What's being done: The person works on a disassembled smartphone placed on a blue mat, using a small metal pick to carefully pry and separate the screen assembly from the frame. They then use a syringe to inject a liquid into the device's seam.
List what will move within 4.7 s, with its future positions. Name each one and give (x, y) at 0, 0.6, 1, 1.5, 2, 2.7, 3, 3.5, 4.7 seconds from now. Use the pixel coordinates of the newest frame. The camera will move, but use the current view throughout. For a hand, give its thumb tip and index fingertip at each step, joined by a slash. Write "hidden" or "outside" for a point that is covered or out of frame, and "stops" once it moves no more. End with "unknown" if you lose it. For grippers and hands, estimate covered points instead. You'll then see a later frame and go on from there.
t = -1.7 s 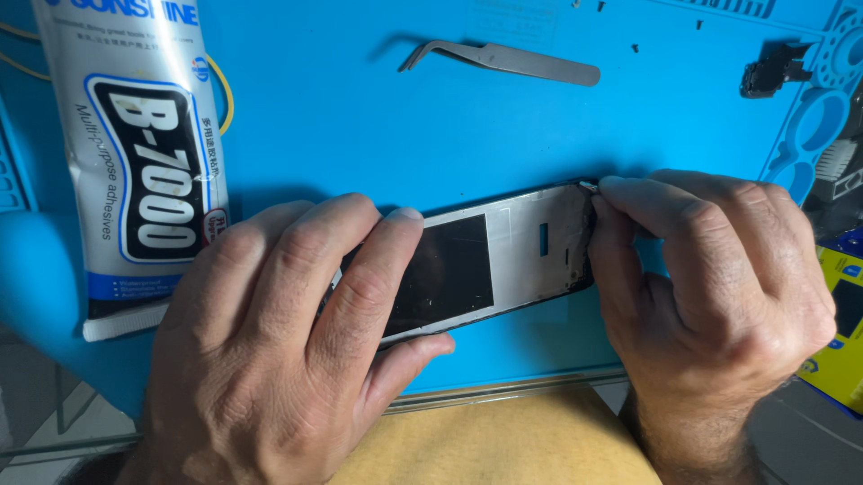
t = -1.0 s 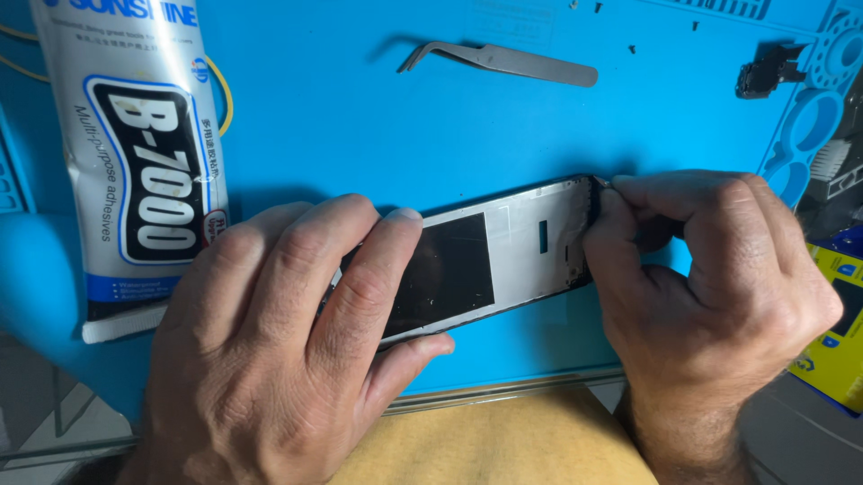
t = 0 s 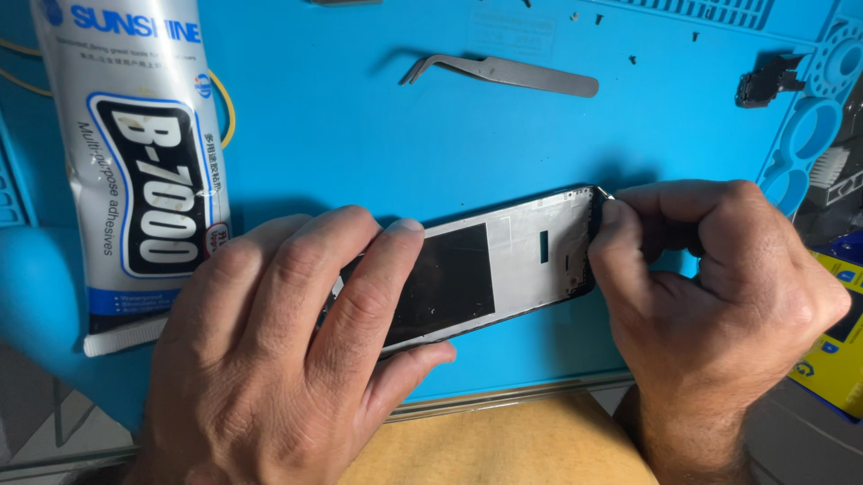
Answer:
smartphone frame: (440, 279) (443, 276) (443, 276) (444, 277) (444, 276) (440, 281) (439, 280) (441, 278) (472, 270)
small metal pick blade: (608, 197) (602, 187) (629, 202) (624, 199) (633, 214) (601, 196) (617, 195) (620, 190) (636, 270)
left hand: (471, 345)/(406, 245) (461, 357)/(412, 244) (469, 349)/(411, 244) (469, 351)/(407, 242) (464, 355)/(407, 242) (471, 353)/(407, 246) (464, 353)/(405, 242) (457, 360)/(407, 240) (510, 371)/(530, 223)
right hand: (637, 209)/(650, 227) (623, 176)/(628, 200) (656, 195)/(666, 217) (655, 187)/(655, 208) (659, 210)/(661, 226) (642, 208)/(640, 220) (646, 235)/(644, 245) (759, 223)/(745, 261) (665, 276)/(665, 278)

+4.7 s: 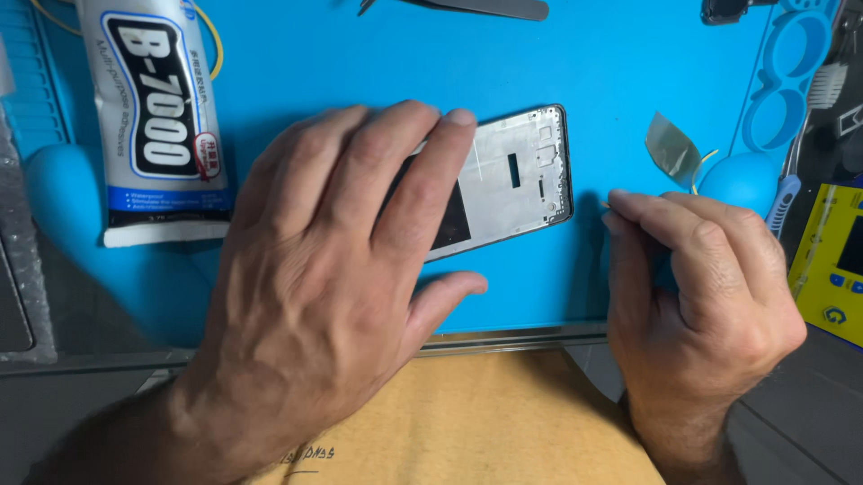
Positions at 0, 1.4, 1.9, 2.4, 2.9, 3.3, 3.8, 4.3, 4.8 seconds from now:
small metal pick blade: (608, 207) (576, 193) (576, 193) (577, 186) (577, 176) (575, 177) (573, 182) (603, 247) (547, 255)
left hand: (482, 306)/(460, 128) (467, 274)/(466, 125) (465, 273)/(467, 127) (464, 275)/(466, 129) (465, 279)/(463, 127) (465, 279)/(462, 127) (462, 281)/(459, 126) (476, 293)/(472, 140) (578, 137)/(549, 192)
right hand: (628, 201)/(626, 202) (598, 196)/(597, 213) (607, 214)/(590, 215) (604, 213)/(595, 256) (603, 209)/(603, 252) (594, 224)/(601, 245) (591, 224)/(598, 241) (617, 244)/(621, 256) (579, 263)/(574, 272)

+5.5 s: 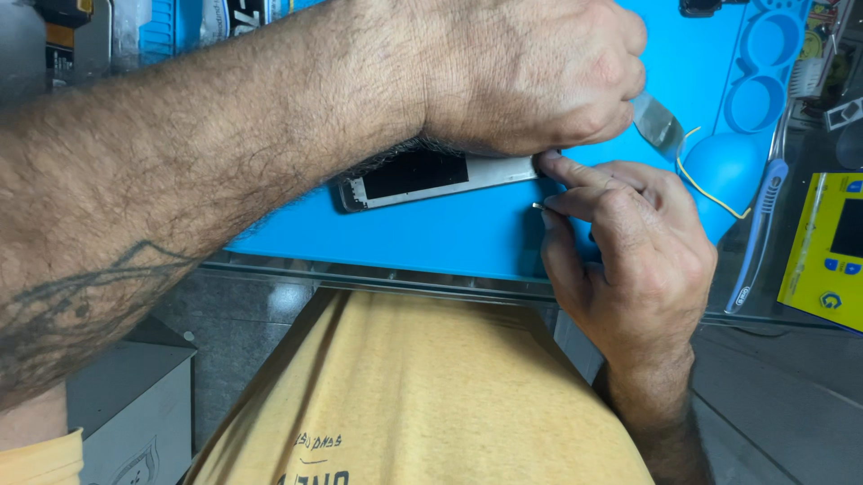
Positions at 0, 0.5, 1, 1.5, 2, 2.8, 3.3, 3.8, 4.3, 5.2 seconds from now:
small metal pick blade: (539, 206) (543, 210) (652, 201) (625, 192) (595, 183) (574, 140) (574, 137) (572, 128) (569, 131) (561, 95)
left hand: (580, 119)/(561, 122) (560, 144)/(563, 138) (269, 372)/(266, 379) (452, 317)/(422, 311) (488, 210)/(458, 167) (461, 204)/(433, 60) (465, 206)/(436, 60) (464, 205)/(437, 58) (464, 206)/(435, 61) (459, 206)/(432, 64)
right hand: (570, 212)/(561, 203) (568, 215)/(565, 215) (659, 201)/(677, 213) (461, 328)/(462, 306) (619, 186)/(613, 191) (592, 141)/(596, 161) (602, 164)/(587, 157) (595, 158)/(582, 157) (592, 165)/(580, 167) (588, 134)/(582, 138)

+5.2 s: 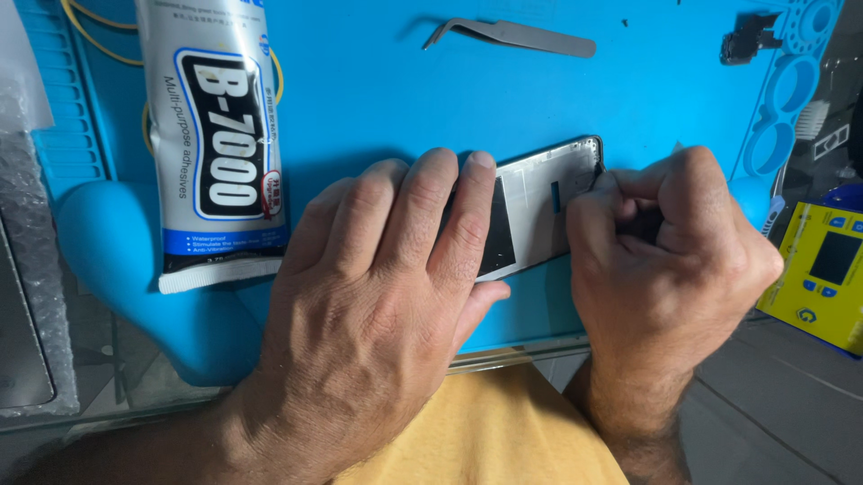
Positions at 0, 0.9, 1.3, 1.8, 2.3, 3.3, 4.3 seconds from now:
smartphone frame: (479, 222) (475, 226) (470, 225) (475, 222) (477, 223) (427, 248) (458, 239)
small metal pick blade: (601, 171) (600, 146) (597, 143) (601, 140) (560, 151) (501, 166) (539, 177)
left hand: (503, 301)/(482, 169) (504, 306)/(478, 170) (504, 306)/(477, 168) (507, 306)/(481, 164) (508, 309)/(483, 164) (444, 265)/(452, 193) (437, 325)/(366, 224)
right hand: (630, 214)/(633, 228) (632, 182)/(629, 191) (619, 143)/(630, 161) (627, 150)/(632, 169) (586, 142)/(591, 157) (510, 163)/(527, 187) (555, 155)/(563, 180)

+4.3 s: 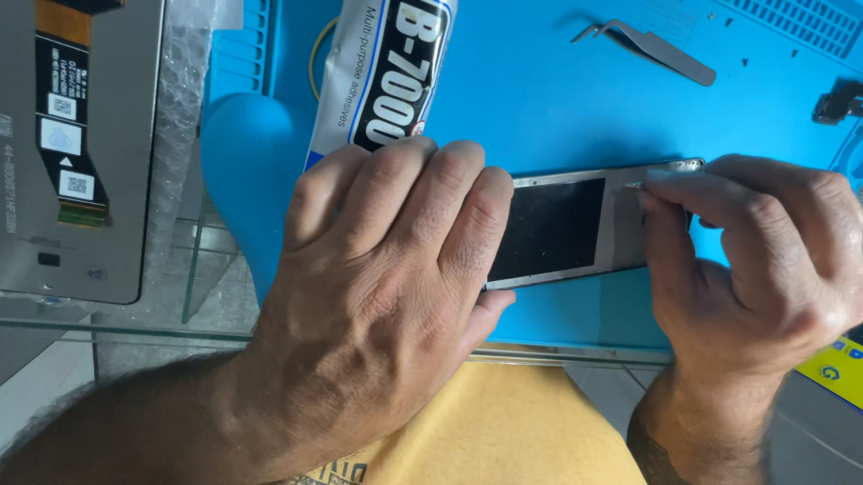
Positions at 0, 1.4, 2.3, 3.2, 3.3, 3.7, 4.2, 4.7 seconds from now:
small metal pick blade: (635, 186) (622, 178) (593, 175) (608, 174) (621, 174) (595, 171) (604, 177) (657, 195)
left hand: (508, 307)/(490, 191) (504, 201)/(508, 191) (504, 199)/(509, 190) (496, 217)/(515, 192) (500, 215)/(513, 194) (504, 257)/(518, 188) (505, 211)/(508, 200) (507, 298)/(512, 199)
right hand: (657, 168)/(660, 193) (654, 165)/(643, 189) (632, 164)/(619, 183) (655, 160)/(634, 178) (655, 157)/(644, 180) (634, 156)/(620, 175) (634, 161)/(620, 179) (676, 191)/(676, 208)

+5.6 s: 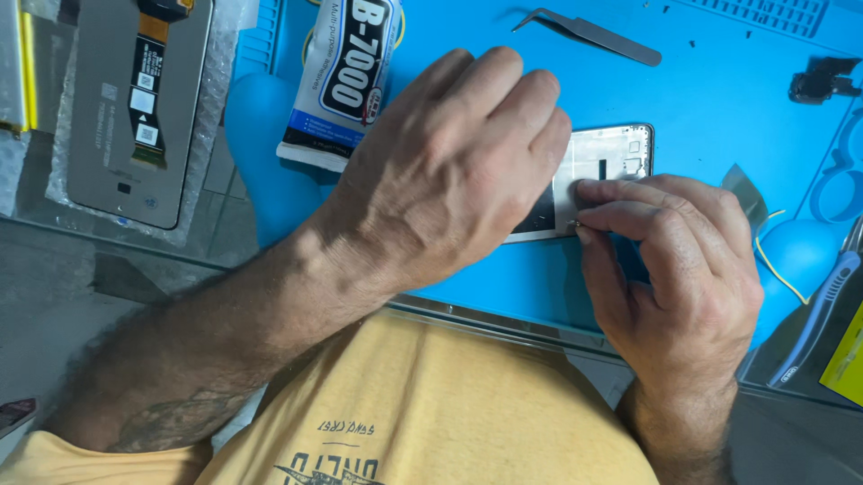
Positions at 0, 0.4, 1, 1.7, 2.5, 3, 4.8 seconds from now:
smartphone frame: (537, 186) (537, 186) (515, 188) (508, 191) (478, 179) (459, 171) (508, 224)
small metal pick blade: (574, 222) (563, 230) (487, 149) (485, 144) (426, 139) (444, 136) (652, 307)
left hand: (528, 108)/(514, 159) (396, 179)/(384, 203) (449, 282)/(375, 154) (442, 248)/(392, 144) (393, 193)/(377, 154) (366, 153)/(369, 154) (410, 360)/(391, 333)
right hand: (599, 215)/(595, 226) (588, 225)/(589, 235) (547, 145)/(547, 158) (539, 135)/(539, 155) (484, 144)/(481, 160) (495, 136)/(490, 153) unknown

